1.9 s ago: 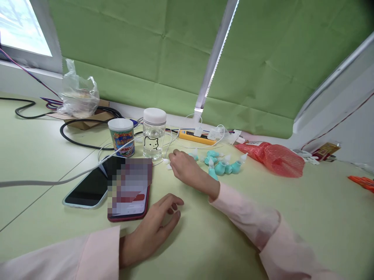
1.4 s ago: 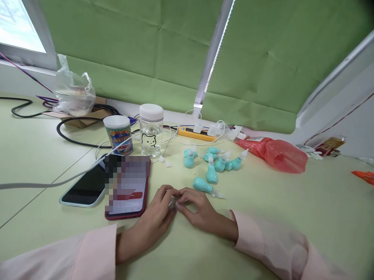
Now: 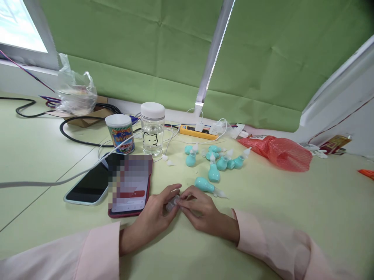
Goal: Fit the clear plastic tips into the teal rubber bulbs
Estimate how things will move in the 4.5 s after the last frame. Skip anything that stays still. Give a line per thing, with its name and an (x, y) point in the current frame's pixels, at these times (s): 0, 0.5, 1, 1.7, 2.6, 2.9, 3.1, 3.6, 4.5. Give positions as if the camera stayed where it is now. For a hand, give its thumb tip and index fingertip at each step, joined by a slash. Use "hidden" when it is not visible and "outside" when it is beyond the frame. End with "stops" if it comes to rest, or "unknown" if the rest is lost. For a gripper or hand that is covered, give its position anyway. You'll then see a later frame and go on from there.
teal rubber bulb: (189, 149) (189, 149) (189, 149) (189, 149) (199, 193) (198, 199) (200, 201) (197, 206) (196, 210)
clear plastic tube connector: (172, 203) (172, 202) (172, 202) hidden (176, 202) (178, 199) (178, 202) (178, 207) (184, 215)
left hand: (179, 205)/(184, 189) (179, 204)/(183, 189) (178, 202)/(183, 200) (179, 210)/(191, 202) (176, 206)/(180, 202) (180, 205)/(183, 196) (183, 206)/(185, 201) (182, 211)/(184, 207) (178, 228)/(185, 232)
right hand: (185, 208)/(174, 205) (186, 207)/(174, 198) (191, 201)/(177, 197) (198, 155)/(198, 148) (198, 202)/(197, 189) (195, 209)/(191, 195) (192, 206)/(192, 196) (190, 209)/(184, 202) (187, 229)/(184, 211)

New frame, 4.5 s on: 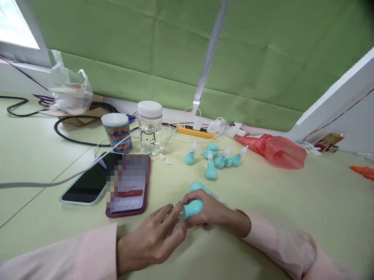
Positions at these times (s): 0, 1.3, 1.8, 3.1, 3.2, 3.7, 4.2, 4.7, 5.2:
teal rubber bulb: (193, 208) (166, 204) (166, 202) (160, 208) (161, 210) (159, 212) (174, 161) (170, 163) (163, 164)
clear plastic tube connector: (182, 213) (174, 195) (175, 192) (173, 199) (174, 199) (171, 200) (178, 152) (164, 158) (153, 163)
translucent white nozzle tip: (168, 162) (168, 162) (168, 162) (183, 193) (183, 194) (180, 196) (182, 144) (162, 155) (146, 163)
left hand: (176, 227)/(183, 230) (178, 200)/(179, 194) (177, 200)/(178, 196) (177, 202)/(176, 211) (180, 203)/(177, 213) (177, 205)/(180, 212) (164, 197)/(163, 175) (174, 211)/(183, 206) (174, 215)/(185, 210)
right hand: (185, 227)/(183, 209) (212, 186)/(214, 183) (171, 167)/(168, 161) (186, 198)/(179, 193) (188, 202)/(180, 196) (183, 202)/(175, 198) (180, 141)/(188, 154) (163, 146)/(167, 144) (207, 131)/(204, 134)

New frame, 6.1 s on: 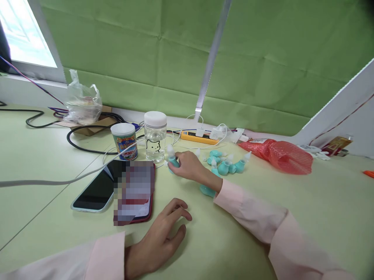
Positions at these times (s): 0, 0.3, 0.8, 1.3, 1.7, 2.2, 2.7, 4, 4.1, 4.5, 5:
teal rubber bulb: (174, 163) (174, 166) (180, 156) stops
clear plastic tube connector: (171, 156) (175, 159) (179, 150) stops
translucent white nozzle tip: (169, 149) (176, 153) (179, 148) (179, 148) (179, 148) (179, 148) (179, 148) hidden hidden hidden hidden
translucent white nozzle tip: (167, 164) (167, 164) (167, 164) (171, 177) (175, 189) (182, 207) (179, 213) (176, 213) (175, 213) (175, 210) (174, 217)
clear plastic tube connector: hidden hidden hidden hidden hidden hidden (206, 159) (202, 172) (204, 172) (192, 206) (185, 208)
left hand: (180, 227)/(192, 225) (181, 227)/(193, 224) (180, 228)/(192, 225) (181, 229)/(193, 228) (184, 223)/(191, 221) (183, 204)/(187, 202) (188, 217)/(188, 210) (180, 219)/(183, 221) (180, 218)/(183, 220) (185, 208)/(181, 222) (184, 205)/(180, 216)
right hand: (170, 164)/(176, 164) (175, 164)/(178, 163) (168, 174)/(169, 175) (163, 168)/(162, 171) (165, 169)/(161, 172) (180, 210)/(171, 209) (212, 160)/(210, 161) (202, 177)/(199, 177) (202, 177)/(200, 178) (188, 203)/(186, 206) (182, 216)/(179, 197)

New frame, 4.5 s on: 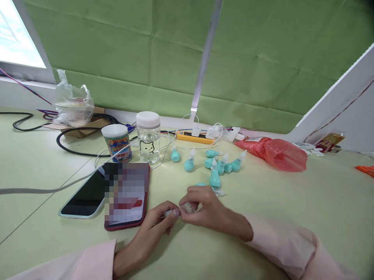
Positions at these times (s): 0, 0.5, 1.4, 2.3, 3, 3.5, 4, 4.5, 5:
translucent white nozzle tip: (169, 213) (168, 220) (164, 216) (166, 216) (160, 215) (159, 215) (160, 220) hidden hidden
left hand: (179, 210)/(176, 225) (179, 207)/(176, 219) (180, 211)/(178, 214) (181, 211)/(178, 217) (179, 209)/(181, 210) (179, 211)/(179, 211) (178, 211)/(183, 212) (173, 220)/(183, 210) (175, 226)/(185, 211)
right hand: (183, 205)/(181, 208) (177, 218)/(174, 199) (185, 208)/(185, 202) (184, 214)/(181, 202) (185, 213)/(182, 205) (184, 215)/(180, 202) (184, 215)/(181, 202) (183, 218)/(182, 207) (183, 219)/(183, 208)

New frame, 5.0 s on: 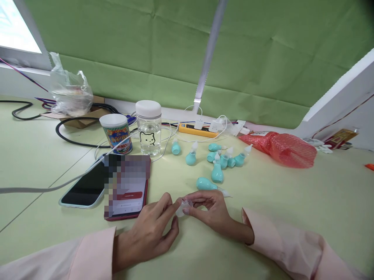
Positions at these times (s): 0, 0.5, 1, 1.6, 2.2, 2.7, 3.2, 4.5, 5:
teal rubber bulb: (231, 162) (231, 162) (231, 162) (231, 162) (231, 162) (231, 162) (231, 162) hidden (229, 133)
translucent white nozzle tip: hidden hidden hidden (167, 211) (170, 214) (175, 208) (177, 212) (187, 217) (187, 217)
clear plastic tube connector: (183, 207) (183, 205) (179, 210) (192, 195) (184, 211) (186, 203) (187, 200) (178, 219) (179, 218)
left hand: (175, 218)/(185, 205) (178, 206)/(179, 198) (187, 210)/(184, 215) (172, 215)/(178, 209) (174, 199)/(173, 204) (175, 199)/(176, 200) (181, 206)/(188, 203) (179, 223)/(183, 218) (179, 222)/(183, 217)
right hand: (183, 212)/(183, 201) (186, 214)/(183, 198) (184, 218)/(178, 204) (192, 201)/(186, 192) (182, 219)/(178, 208) (184, 212)/(180, 206) (187, 206)/(185, 199) unknown

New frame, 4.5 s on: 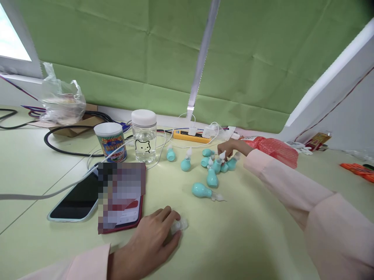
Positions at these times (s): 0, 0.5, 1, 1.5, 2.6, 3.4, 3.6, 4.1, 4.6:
teal rubber bulb: hidden (222, 139) (188, 216) (198, 213) (205, 202) (204, 213) (205, 210) (200, 220) (199, 225)
translucent white nozzle tip: (183, 224) (183, 224) (183, 224) hidden hidden hidden hidden (175, 212) (173, 214)
clear plastic tube connector: (175, 226) (176, 226) (171, 207) (177, 211) (191, 199) (192, 208) (195, 203) (187, 214) (185, 218)
left hand: (177, 231)/(181, 225) (177, 229)/(180, 225) (172, 210)/(173, 206) (180, 215)/(183, 210) (177, 224)/(181, 197) (156, 228)/(168, 224) (166, 227)/(179, 230) (176, 213)/(174, 209) (176, 214)/(176, 211)

